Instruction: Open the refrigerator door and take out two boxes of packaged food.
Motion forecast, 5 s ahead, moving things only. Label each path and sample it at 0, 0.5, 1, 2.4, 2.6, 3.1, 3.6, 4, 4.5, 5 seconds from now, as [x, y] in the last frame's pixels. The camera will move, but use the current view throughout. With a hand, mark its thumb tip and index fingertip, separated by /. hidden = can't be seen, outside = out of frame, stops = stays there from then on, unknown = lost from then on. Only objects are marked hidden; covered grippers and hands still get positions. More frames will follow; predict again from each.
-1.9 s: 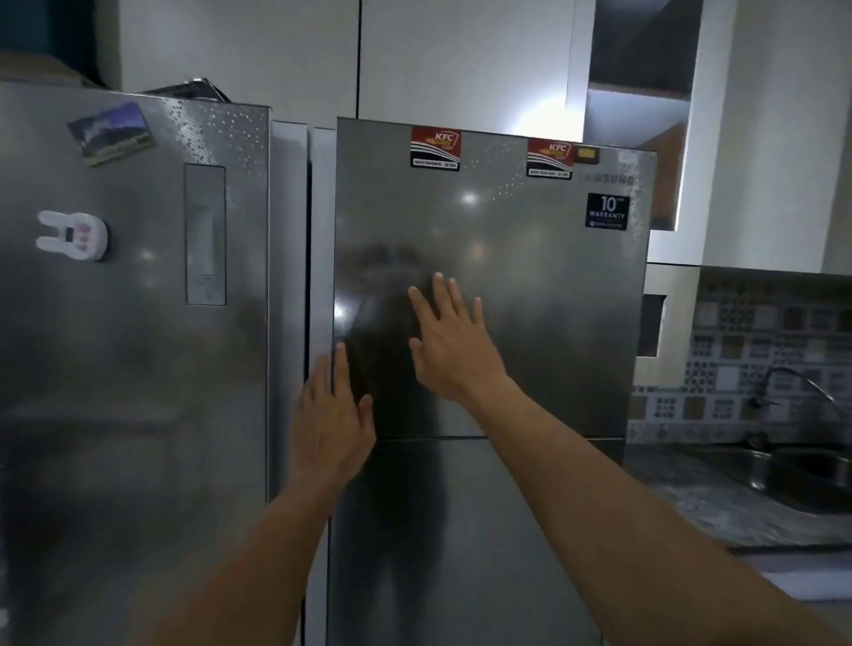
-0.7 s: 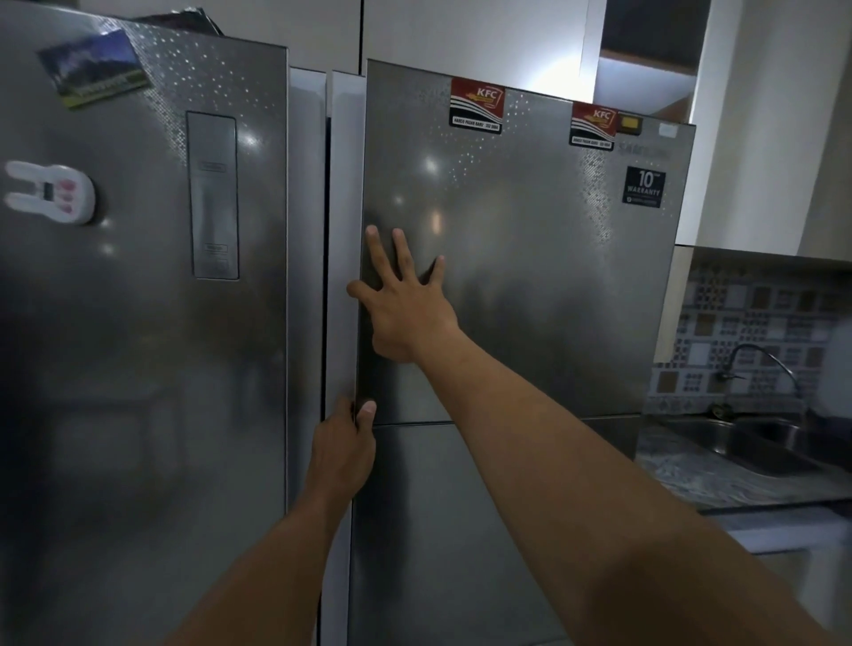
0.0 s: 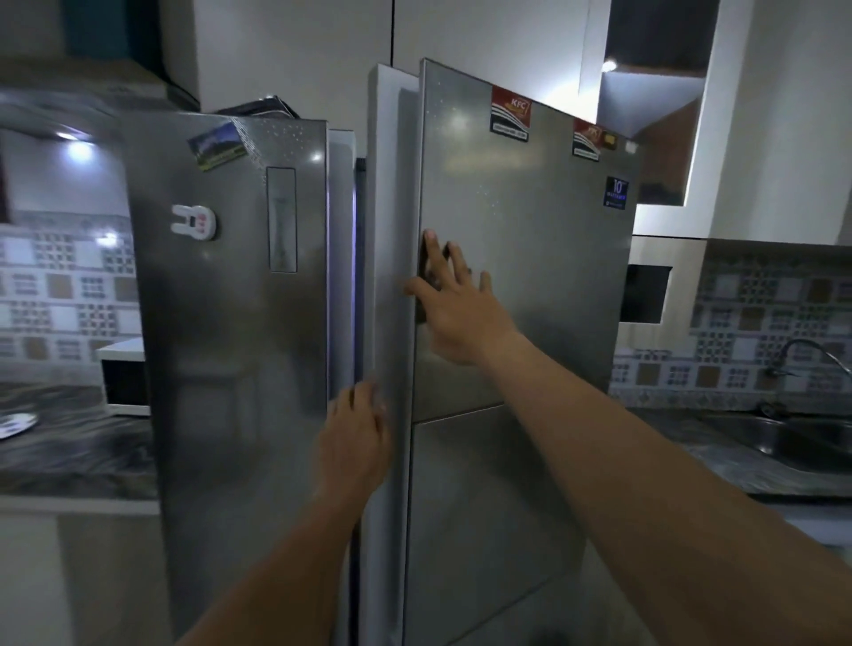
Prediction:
steel refrigerator door with KFC stickers: [503, 373] [524, 412] [564, 431] [715, 460] [727, 451] [723, 437] [726, 436] [716, 430] [707, 427] [702, 428]
left hand: [378, 403]/[374, 392] [454, 425]/[433, 365] [465, 418]/[459, 369] [728, 460]/[703, 406] [734, 444]/[697, 379] [780, 438]/[747, 372] [802, 435]/[771, 373] [826, 431]/[793, 369] [849, 431]/[815, 371] outside/[828, 368]
right hand: [437, 319]/[406, 285] [500, 311]/[511, 247] [569, 360]/[603, 259] outside outside outside outside outside outside outside

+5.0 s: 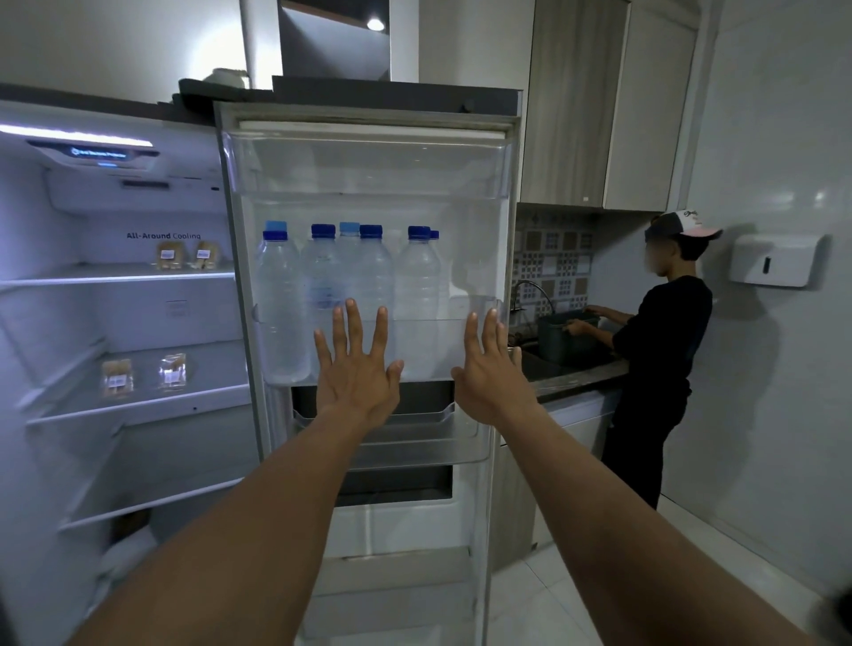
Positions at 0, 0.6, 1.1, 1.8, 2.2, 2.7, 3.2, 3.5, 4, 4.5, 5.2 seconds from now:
steel refrigerator door with KFC stickers: [375, 373] [385, 374] [407, 373] stops
sandwich in clear plastic box: [117, 377] [117, 377] [117, 377] [117, 377] [117, 377] [117, 377] [117, 373] [118, 374] [115, 372] [93, 358] outside
sandwich in clear plastic box: [173, 370] [173, 370] [173, 370] [173, 370] [173, 370] [173, 370] [173, 367] [176, 367] [177, 365] [165, 348] [119, 362]
left hand: [401, 355]/[375, 304] [328, 343]/[307, 296] [108, 359]/[93, 311] [11, 376]/outside [70, 351]/[46, 324] [116, 360]/[83, 347] [138, 378]/[96, 367] [139, 383]/[101, 378] [136, 383]/[99, 377] [118, 369]/[75, 365] [39, 392]/outside
right hand: [455, 367]/[475, 313] [388, 338]/[408, 285] [209, 349]/[223, 293] [92, 375]/[116, 330] [133, 351]/[156, 319] [158, 358]/[184, 348] [154, 372]/[187, 364] [154, 376]/[191, 367] [155, 379]/[192, 366] [141, 364]/[185, 349] [81, 389]/[150, 367]

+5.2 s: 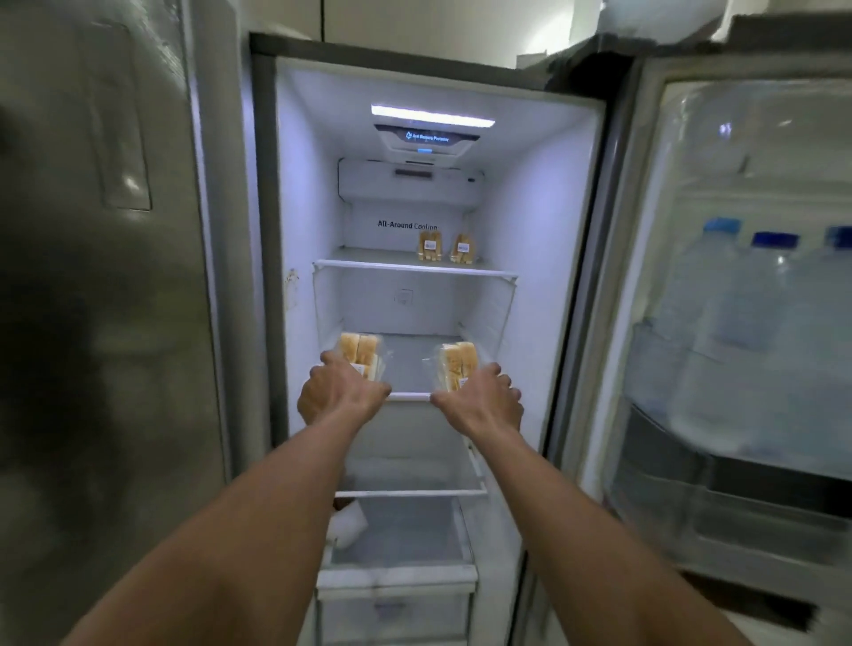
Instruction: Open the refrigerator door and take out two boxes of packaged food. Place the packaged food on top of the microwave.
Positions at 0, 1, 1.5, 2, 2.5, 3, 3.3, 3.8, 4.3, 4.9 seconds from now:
sandwich in clear plastic box: [359, 360] outside outside outside outside outside outside outside [25, 291] [29, 290]
sandwich in clear plastic box: [457, 366] [79, 448] outside outside outside outside outside [40, 286] [75, 298] [81, 296]
left hand: [387, 385]/[336, 365] outside outside outside outside outside outside outside [45, 308]/[24, 302] [56, 307]/[31, 298]
right hand: [433, 393]/[484, 377] outside/[154, 445] outside outside outside outside outside [23, 298]/[61, 298] [60, 309]/[92, 306] [63, 302]/[102, 303]

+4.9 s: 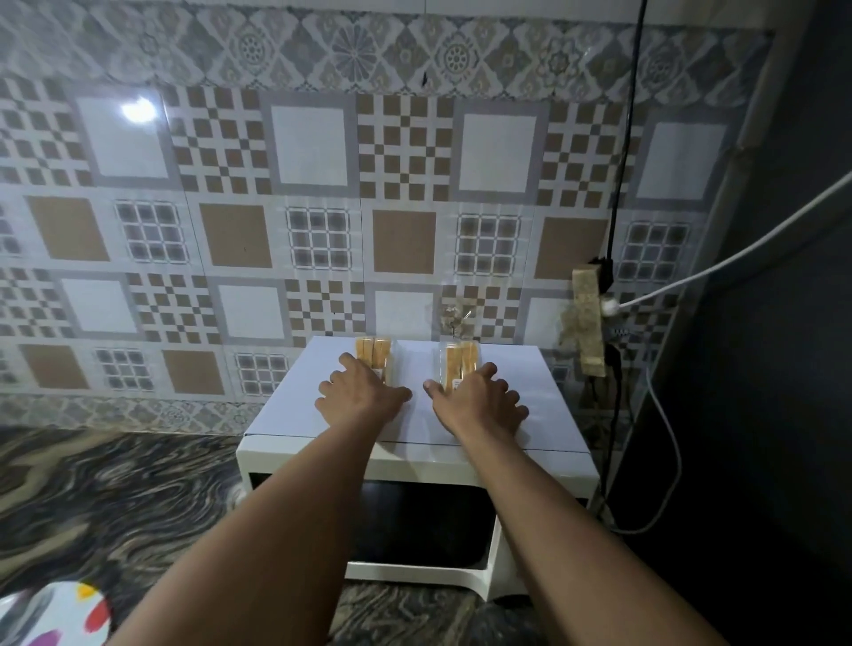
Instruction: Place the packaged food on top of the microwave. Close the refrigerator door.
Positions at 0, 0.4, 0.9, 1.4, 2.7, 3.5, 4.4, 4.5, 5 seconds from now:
sandwich in clear plastic box: [373, 364] [352, 379] [312, 410] hidden hidden hidden hidden hidden hidden
left hand: [409, 391]/[348, 365] [418, 335]/[366, 297] [613, 418]/[590, 334] unknown
right hand: [428, 381]/[487, 375] [476, 354]/[505, 350] [786, 517]/outside unknown

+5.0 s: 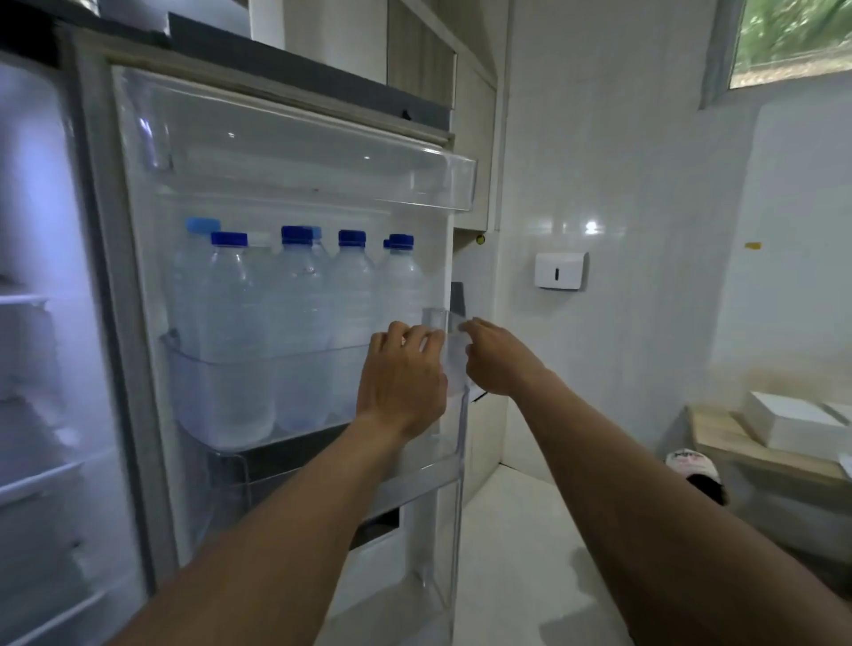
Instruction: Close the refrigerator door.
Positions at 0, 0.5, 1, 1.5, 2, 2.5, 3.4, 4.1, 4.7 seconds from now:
steel refrigerator door with KFC stickers: [300, 373] [307, 388] [337, 414] [352, 457] [346, 507] [289, 587] outside outside outside
left hand: [436, 374]/[432, 346] [445, 379]/[439, 349] [476, 378]/[445, 356] [478, 424]/[440, 416] [445, 492]/[366, 439] outside/[170, 462] unknown
right hand: [472, 353]/[462, 329] [490, 361]/[465, 332] [498, 362]/[483, 323] [511, 395]/[493, 340] [516, 370]/[523, 261] [478, 369]/[525, 202] outside outside outside

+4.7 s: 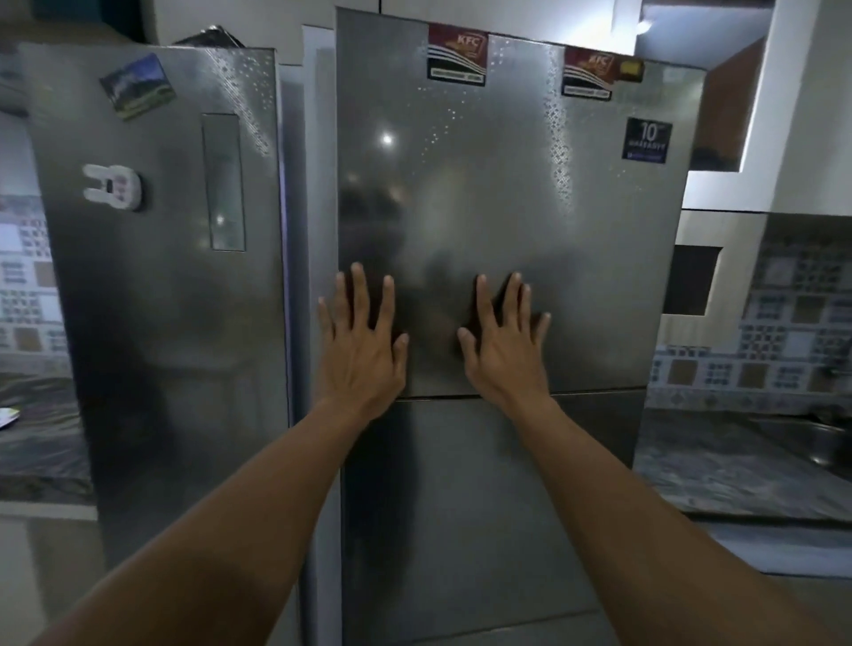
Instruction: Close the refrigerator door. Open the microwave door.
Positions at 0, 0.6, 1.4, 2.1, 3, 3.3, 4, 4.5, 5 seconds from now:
steel refrigerator door with KFC stickers: [499, 353] [485, 331] [513, 342] [513, 342] hidden hidden hidden hidden hidden
left hand: [405, 334]/[381, 276] [414, 321]/[392, 277] [306, 336]/[293, 288] outside outside outside [11, 326]/[19, 307] [115, 333]/[123, 320] [159, 348]/[167, 338]
right hand: [464, 329]/[485, 277] [457, 312]/[484, 270] [382, 316]/[391, 271] [7, 361]/[16, 306] outside outside [60, 334]/[82, 312] [145, 336]/[160, 321] [178, 347]/[188, 340]

